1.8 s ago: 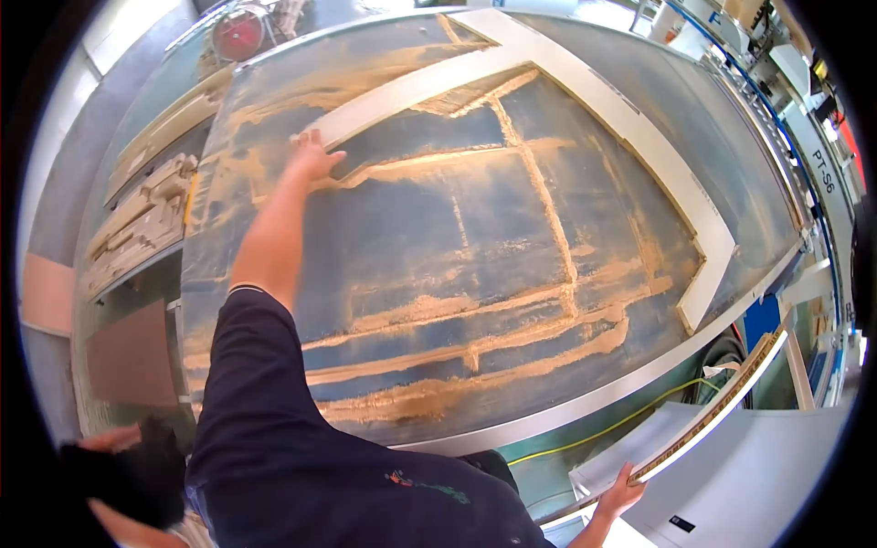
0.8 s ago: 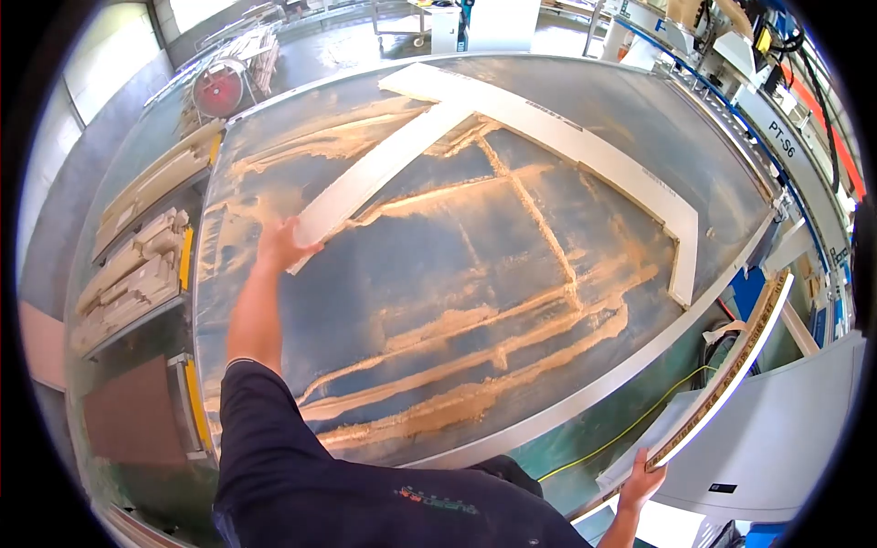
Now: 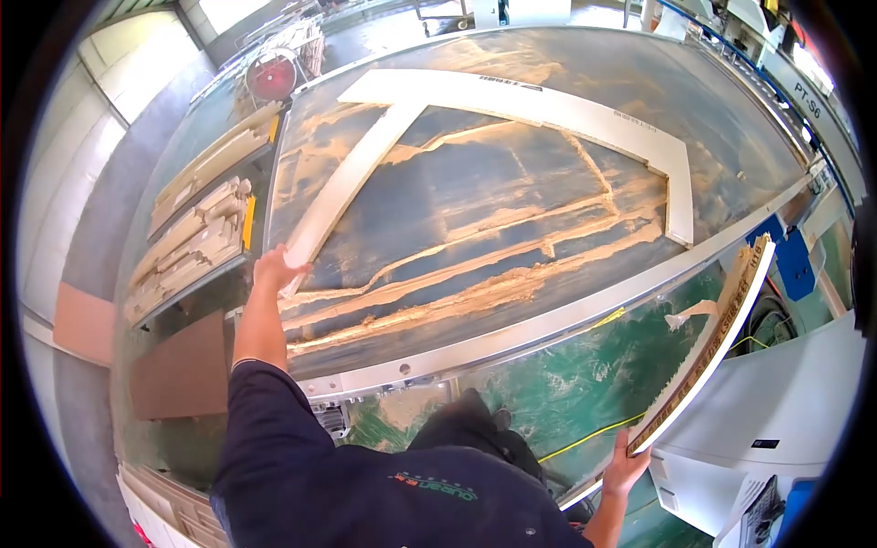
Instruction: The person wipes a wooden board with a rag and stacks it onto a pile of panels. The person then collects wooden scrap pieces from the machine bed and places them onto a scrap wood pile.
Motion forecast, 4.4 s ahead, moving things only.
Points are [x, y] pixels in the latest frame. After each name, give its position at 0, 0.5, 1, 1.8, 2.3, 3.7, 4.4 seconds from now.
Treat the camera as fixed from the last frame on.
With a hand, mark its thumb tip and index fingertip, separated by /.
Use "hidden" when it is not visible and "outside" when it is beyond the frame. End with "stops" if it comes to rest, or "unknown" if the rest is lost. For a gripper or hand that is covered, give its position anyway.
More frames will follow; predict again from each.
T-shaped white board offcut: [411, 104] [384, 116] [381, 116] [381, 116] [381, 116] [375, 75] [279, 108]
bundle of long narrow wood strips: [696, 367] [562, 427] [398, 504] [135, 374] [131, 295] [214, 124] [228, 114]
left hand: [310, 270]/[284, 254] [289, 278]/[271, 247] [211, 360]/[218, 354] [163, 402]/[162, 392] [151, 313]/[149, 308] [222, 126]/[223, 125] [232, 123]/[233, 122]
right hand: [623, 433]/[635, 426] [486, 471]/[505, 467] [359, 502]/[371, 498] [168, 406]/[164, 395] [196, 304]/[201, 293] [290, 166]/[300, 163] [215, 189]/[214, 191]

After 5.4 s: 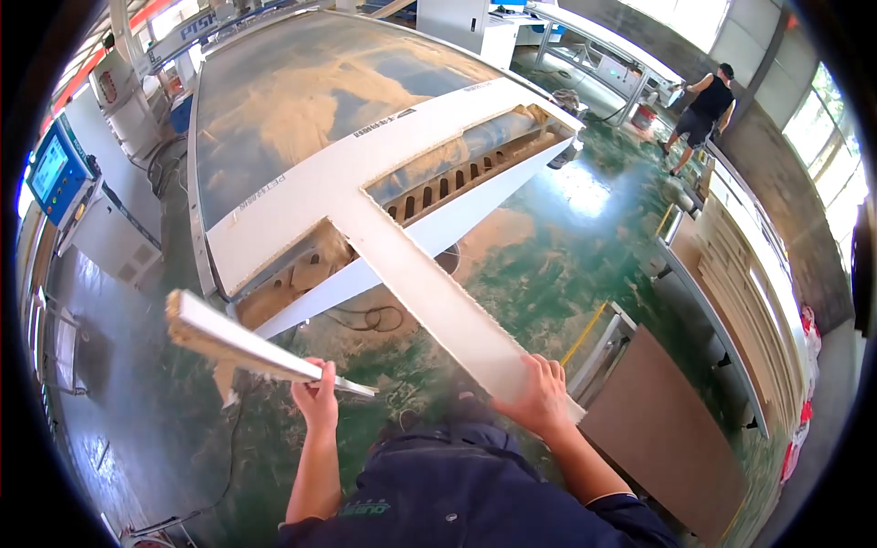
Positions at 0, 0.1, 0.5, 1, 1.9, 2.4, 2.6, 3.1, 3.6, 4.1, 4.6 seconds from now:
T-shaped white board offcut: [348, 208] [350, 215] [353, 229] [350, 225] [351, 221] [352, 225] [353, 228] [355, 229] [360, 239] [349, 216] [351, 220]
bundle of long narrow wood strips: [274, 359] [297, 349] [357, 295] [361, 275] [337, 276] [242, 252] [218, 269] [237, 292] [322, 277] [372, 267] [383, 261]
left hand: [328, 366]/[321, 365] [344, 363]/[336, 361] [389, 333]/[383, 323] [386, 293]/[378, 289] [372, 297]/[365, 295] [265, 229]/[271, 236] [141, 125]/[160, 136] unknown
right hand: [501, 399]/[526, 356] [506, 409]/[533, 366] [511, 431]/[537, 388] [508, 429]/[534, 385] [534, 373]/[535, 390] [526, 376]/[525, 390] [527, 376]/[525, 389] [528, 376]/[520, 394] [519, 398]/[516, 396] [532, 383]/[527, 397] [518, 399]/[522, 394]

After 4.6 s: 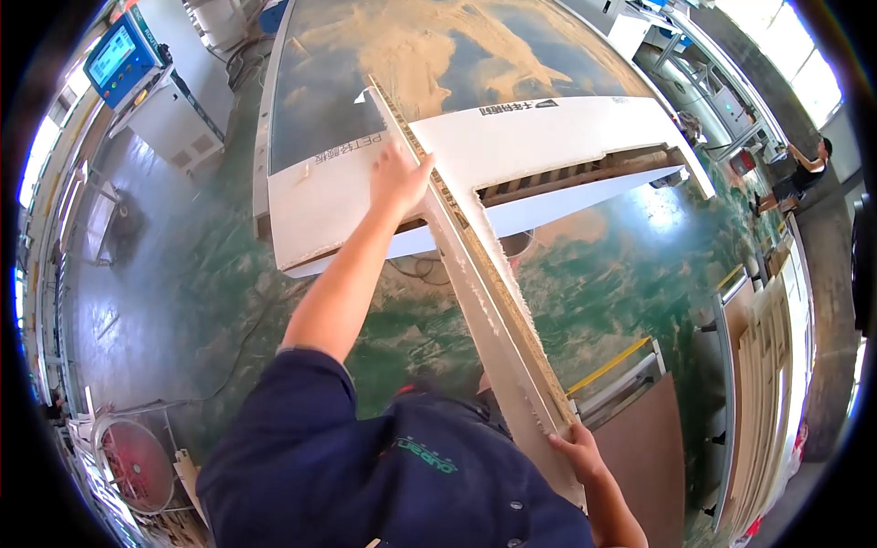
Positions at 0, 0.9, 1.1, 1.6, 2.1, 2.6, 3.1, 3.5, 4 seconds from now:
T-shaped white board offcut: [449, 195] [452, 204] [456, 207] [475, 187] [393, 179] [227, 295] [148, 372] [123, 333] [134, 297]
bundle of long narrow wood strips: [473, 253] [469, 258] [471, 256] [483, 241] [423, 245] [290, 338] [213, 389] [163, 348] [157, 305]
left hand: [426, 155]/[398, 152] [469, 236]/[476, 238] [472, 242]/[476, 243] [509, 236]/[502, 225] [476, 246]/[458, 220] [333, 338]/[300, 312] [212, 386]/[203, 374] [153, 342]/[155, 339] [154, 301]/[155, 308]
right hand: [550, 435]/[554, 427] [554, 432]/[561, 437] [565, 421]/[564, 437] [576, 408]/[576, 421] [588, 376]/[584, 382] [531, 332]/[529, 337] [389, 326]/[394, 325] [285, 314]/[297, 319] [222, 298]/[238, 309]

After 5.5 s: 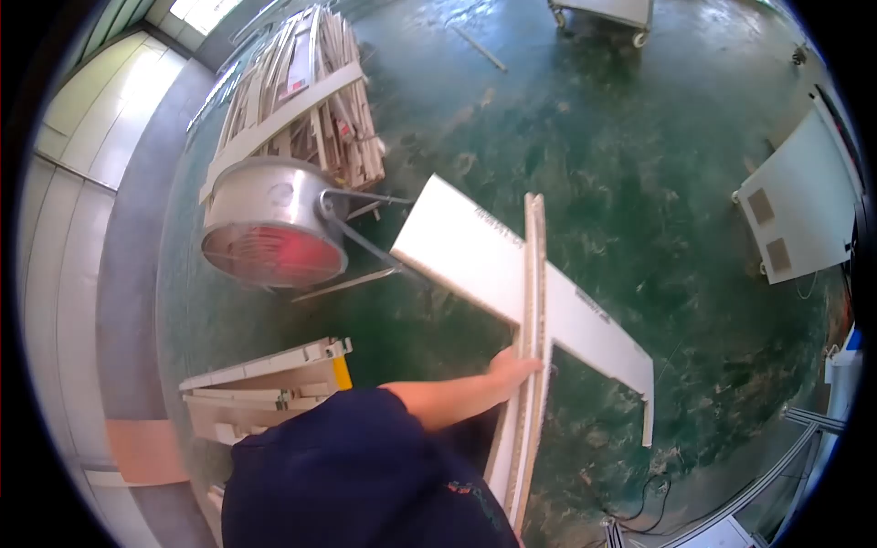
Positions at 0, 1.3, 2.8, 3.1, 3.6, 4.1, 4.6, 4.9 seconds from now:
T-shaped white board offcut: [534, 322] [485, 268] [430, 113] [426, 117] [421, 116] [422, 118] [416, 118] [414, 123]
bundle of long narrow wood strips: [532, 342] [475, 298] [437, 143] [436, 144] [434, 137] [437, 139] [426, 136] [423, 136]
left hand: [540, 365]/[533, 358] [484, 302]/[478, 300] [431, 130]/[436, 146] [431, 135]/[432, 148] [432, 136]/[430, 153] [434, 140]/[429, 160] [436, 140]/[430, 159] [437, 149]/[429, 160]
right hand: [507, 537]/[500, 543] [435, 455]/[443, 459] [461, 194]/[469, 204] [465, 191]/[475, 195] [442, 162]/[456, 155] [440, 158]/[453, 141] [442, 155]/[455, 134] [439, 162]/[462, 146]

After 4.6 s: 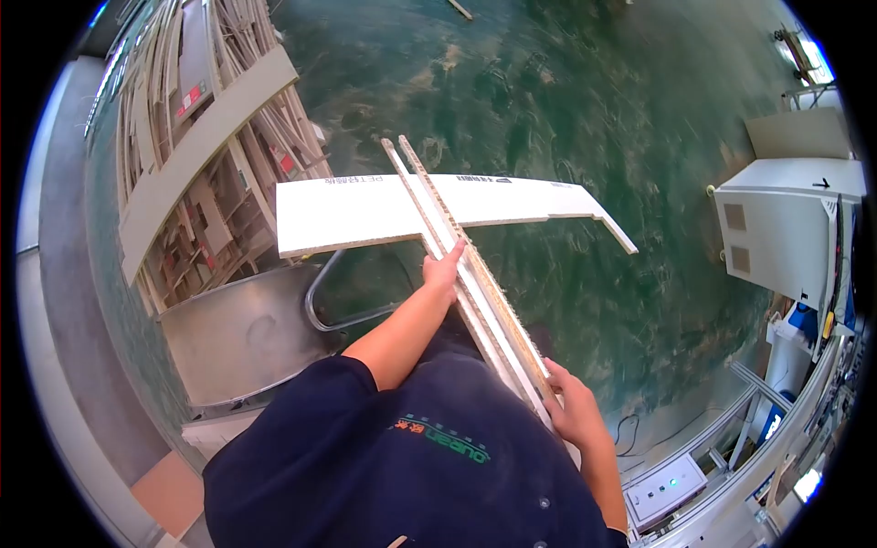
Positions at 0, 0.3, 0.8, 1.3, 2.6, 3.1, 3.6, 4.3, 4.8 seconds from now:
T-shaped white board offcut: [441, 230] [439, 236] [429, 235] [437, 234] [451, 214] [470, 209] [531, 90] outside [142, 12]
bundle of long narrow wood strips: [469, 274] [461, 268] [467, 259] [503, 130] hidden hidden hidden hidden hidden
left hand: [462, 243]/[447, 253] [464, 255]/[449, 258] [459, 243]/[441, 262] [454, 254]/[443, 264] [466, 236]/[462, 241] [480, 244]/[488, 241] [563, 155]/[557, 131] outside outside
right hand: [547, 402]/[552, 361] [547, 413]/[557, 371] [552, 386]/[560, 379] [605, 299]/[610, 296] [574, 419]/[591, 393] [559, 458]/[594, 427] [579, 386]/[597, 365] [572, 62]/[559, 2] outside

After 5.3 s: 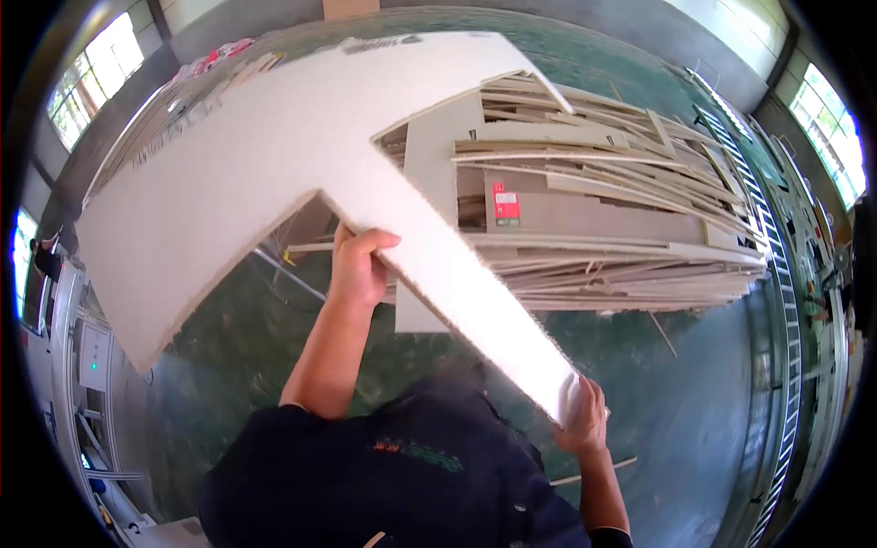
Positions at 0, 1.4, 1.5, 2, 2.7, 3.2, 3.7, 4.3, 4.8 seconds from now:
T-shaped white board offcut: [349, 171] [483, 205] [481, 211] [480, 206] [458, 193] stops
left hand: [389, 237]/[386, 199] [538, 223]/[547, 229] [475, 256]/[480, 258] [431, 302]/[423, 332] [403, 273]/[398, 311] [394, 308]/[407, 310] [486, 326]/[484, 340] [506, 370]/[501, 377] [502, 311]/[501, 322]
right hand: [562, 421]/[584, 379] [651, 193]/[631, 163] [649, 195]/[629, 165] [643, 204]/[623, 172] [620, 201]/[605, 171] [621, 212]/[615, 191] [615, 263]/[614, 248] [610, 184]/[607, 179] [567, 157]/[564, 151]

